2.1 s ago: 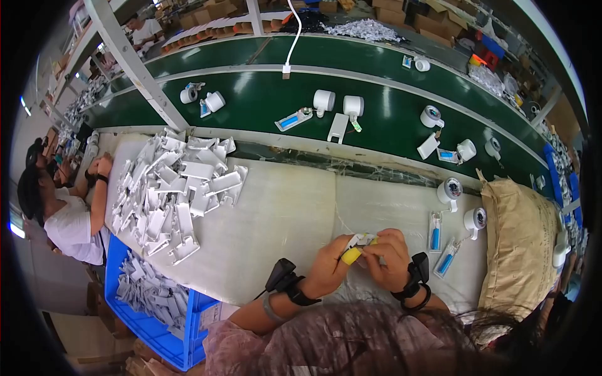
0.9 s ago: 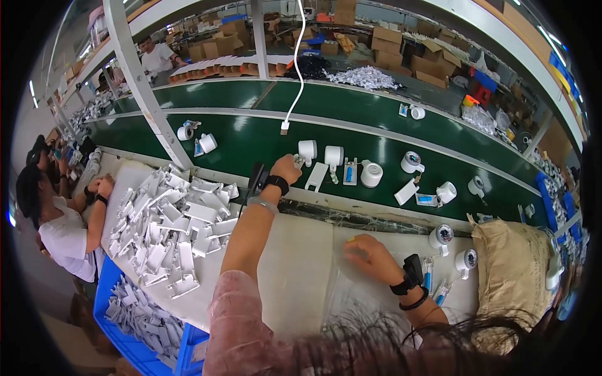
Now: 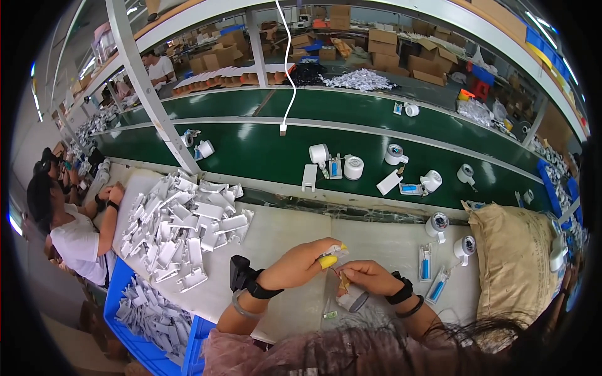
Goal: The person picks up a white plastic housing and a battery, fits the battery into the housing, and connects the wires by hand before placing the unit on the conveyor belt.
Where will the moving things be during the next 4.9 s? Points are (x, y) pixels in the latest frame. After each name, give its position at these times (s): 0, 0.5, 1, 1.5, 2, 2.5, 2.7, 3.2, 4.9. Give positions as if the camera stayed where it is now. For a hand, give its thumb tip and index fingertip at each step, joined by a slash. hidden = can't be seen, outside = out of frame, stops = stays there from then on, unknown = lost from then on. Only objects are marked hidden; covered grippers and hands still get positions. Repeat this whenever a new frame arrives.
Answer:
white mini fan with battery housing: (345, 277) (342, 276) (331, 261) (330, 261) (332, 262) (330, 262) (332, 262) (331, 263) (282, 152)
white mini fan with battery housing: (315, 164) (315, 164) (315, 164) (315, 164) (315, 164) (315, 164) (315, 164) (315, 164) (257, 167)
left hand: (331, 261)/(340, 247) (333, 267)/(341, 246) (336, 263)/(340, 250) (340, 274)/(343, 255) (340, 278)/(344, 260) (342, 273)/(345, 258) (344, 274)/(346, 261) (340, 271)/(346, 260) (258, 165)/(254, 159)
right hand: (347, 271)/(337, 276) (348, 294)/(348, 290) (352, 267)/(352, 261) (351, 271)/(351, 266) (351, 271)/(352, 266) (350, 271)/(353, 266) (350, 271)/(353, 266) (351, 271)/(352, 268) (316, 225)/(313, 212)

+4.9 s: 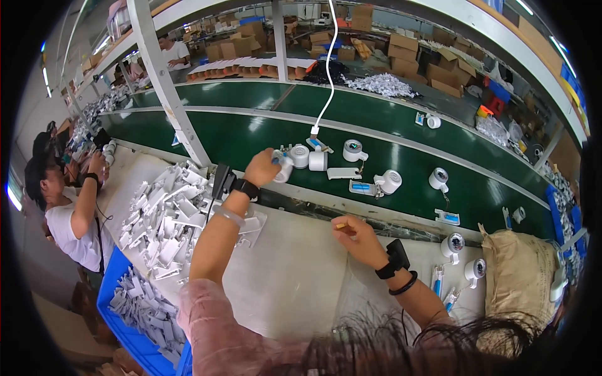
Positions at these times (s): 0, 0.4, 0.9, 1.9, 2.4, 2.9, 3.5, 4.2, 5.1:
white mini fan with battery housing: (281, 168) (348, 288) (360, 291) (359, 299) (360, 291) (354, 277) stops
left hand: (278, 163)/(273, 156) (337, 279)/(354, 259) (337, 277)/(345, 254) (339, 291)/(351, 262) (349, 275)/(356, 255) (347, 267)/(352, 258) (347, 278)/(358, 261) (351, 280)/(356, 267) (353, 278)/(358, 264)
right hand: (336, 236)/(334, 222) (354, 272)/(352, 257) (358, 284)/(358, 287) (359, 293)/(360, 289) (374, 272)/(374, 272) (374, 266)/(376, 263) (362, 276)/(364, 274) stops

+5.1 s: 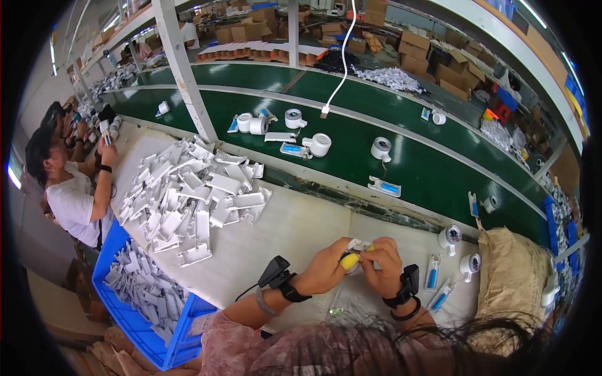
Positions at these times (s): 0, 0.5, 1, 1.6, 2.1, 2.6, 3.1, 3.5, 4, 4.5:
white mini fan with battery housing: (356, 255) (361, 244) (416, 176) (409, 171) stops
white mini fan with battery housing: (290, 126) (290, 126) (282, 123) (278, 126) (293, 142) (308, 211) stops
white mini fan with battery housing: (309, 148) (309, 148) (309, 148) (295, 139) (313, 145) (316, 236) stops
white mini fan with battery housing: (383, 165) (383, 165) (383, 165) (383, 165) (383, 165) (383, 165) (351, 152) (419, 229) (403, 311) (414, 293)
left hand: (350, 257)/(356, 244) (349, 242)/(351, 222) (270, 137)/(272, 127) (289, 146)/(281, 142) (301, 170)/(293, 156) (274, 226)/(279, 205) (327, 153)/(324, 149) (370, 186)/(370, 193) (378, 250)/(380, 247) (374, 254)/(379, 249)
right hand: (360, 258)/(363, 256) (371, 236)/(373, 235) (411, 186)/(414, 177) (372, 225)/(374, 220) (374, 228)/(374, 225) (372, 223)/(372, 221) (361, 221)/(362, 216) (378, 217)/(391, 196) (381, 267)/(375, 261) (388, 285)/(388, 262)

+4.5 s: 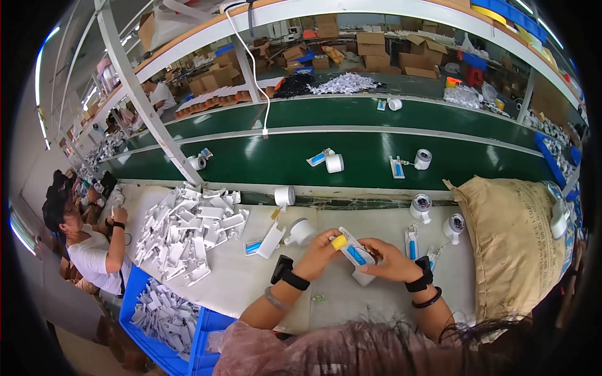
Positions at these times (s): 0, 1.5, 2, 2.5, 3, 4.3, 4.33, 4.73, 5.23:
white mini fan with battery housing: (358, 258) (335, 237) (337, 239) (337, 232) (337, 235) (332, 242) (331, 242) (328, 242) (315, 220)
left hand: (342, 240)/(348, 235) (347, 268)/(354, 255) (350, 273)/(356, 257) (351, 273)/(356, 255) (351, 271)/(357, 257) (353, 269)/(361, 257) (352, 268)/(362, 256) (353, 266)/(360, 259) (337, 214)/(345, 221)
right hand: (363, 265)/(358, 245) (363, 263)/(365, 258) (360, 267)/(360, 264) (360, 266)/(360, 263) (360, 266)/(360, 263) (361, 267)/(361, 263) (361, 267)/(361, 264) (359, 268)/(359, 264) (360, 224)/(360, 214)

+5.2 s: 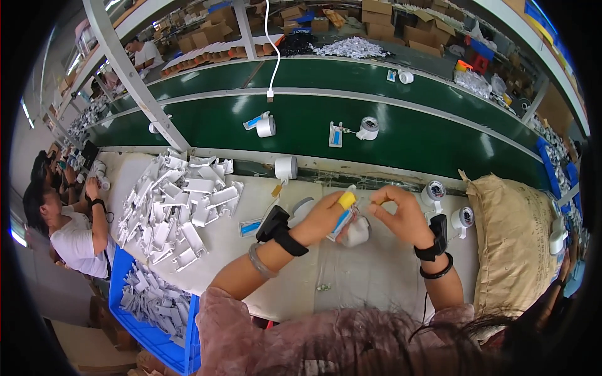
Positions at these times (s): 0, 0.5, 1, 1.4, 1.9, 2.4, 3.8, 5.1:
white mini fan with battery housing: (348, 225) (299, 114) stops
white mini fan with battery housing: (355, 131) (357, 127) (348, 188) (355, 259) (365, 268) (353, 260) (338, 241) (338, 243)
left hand: (349, 198)/(356, 205) (322, 174)/(320, 153) (330, 221)/(326, 190) (350, 246)/(346, 211) (352, 260)/(359, 224) (350, 252)/(361, 243) (341, 253)/(353, 235) (343, 253)/(351, 242)
right hand: (373, 211)/(374, 200) (349, 139)/(348, 128) (351, 181)/(352, 176) (367, 231)/(364, 229) (369, 257)/(366, 254) (364, 274)/(365, 271) (357, 253)/(356, 249) (355, 252)/(356, 250)

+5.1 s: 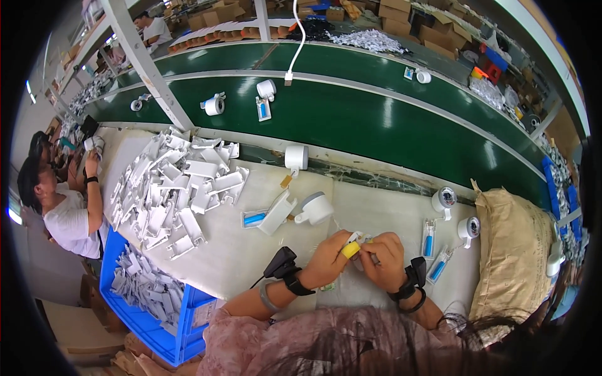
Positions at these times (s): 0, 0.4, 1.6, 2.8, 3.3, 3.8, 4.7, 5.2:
white mini fan with battery housing: (289, 181) (289, 181) (347, 254) (358, 247) stops
white mini fan with battery housing: (294, 213) (294, 212) (325, 231) stops
white mini fan with battery housing: (357, 247) (365, 194) (350, 122) stops
left hand: (350, 251)/(359, 240) (318, 216)/(317, 190) (329, 228)/(341, 213) (347, 241)/(359, 234) (344, 236)/(350, 228) (343, 241)/(352, 230) (344, 250)/(356, 233) (347, 253)/(358, 234)
right hand: (362, 251)/(364, 250) (385, 180)/(386, 176) (349, 269)/(349, 260) (372, 243)/(375, 235) (366, 241)/(367, 231) (361, 250)/(361, 243) stops

